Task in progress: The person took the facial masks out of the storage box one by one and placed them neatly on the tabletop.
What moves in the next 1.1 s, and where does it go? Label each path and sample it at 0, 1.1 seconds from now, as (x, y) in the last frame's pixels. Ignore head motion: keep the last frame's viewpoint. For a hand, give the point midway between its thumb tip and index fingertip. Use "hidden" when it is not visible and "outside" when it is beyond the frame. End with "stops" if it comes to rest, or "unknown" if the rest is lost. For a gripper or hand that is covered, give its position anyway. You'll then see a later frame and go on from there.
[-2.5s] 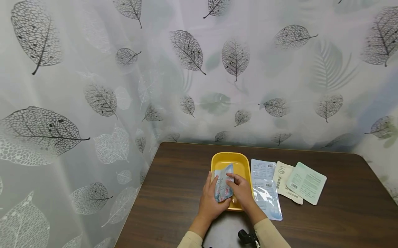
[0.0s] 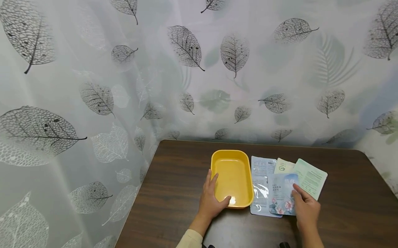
right hand: (297, 187) (299, 200)

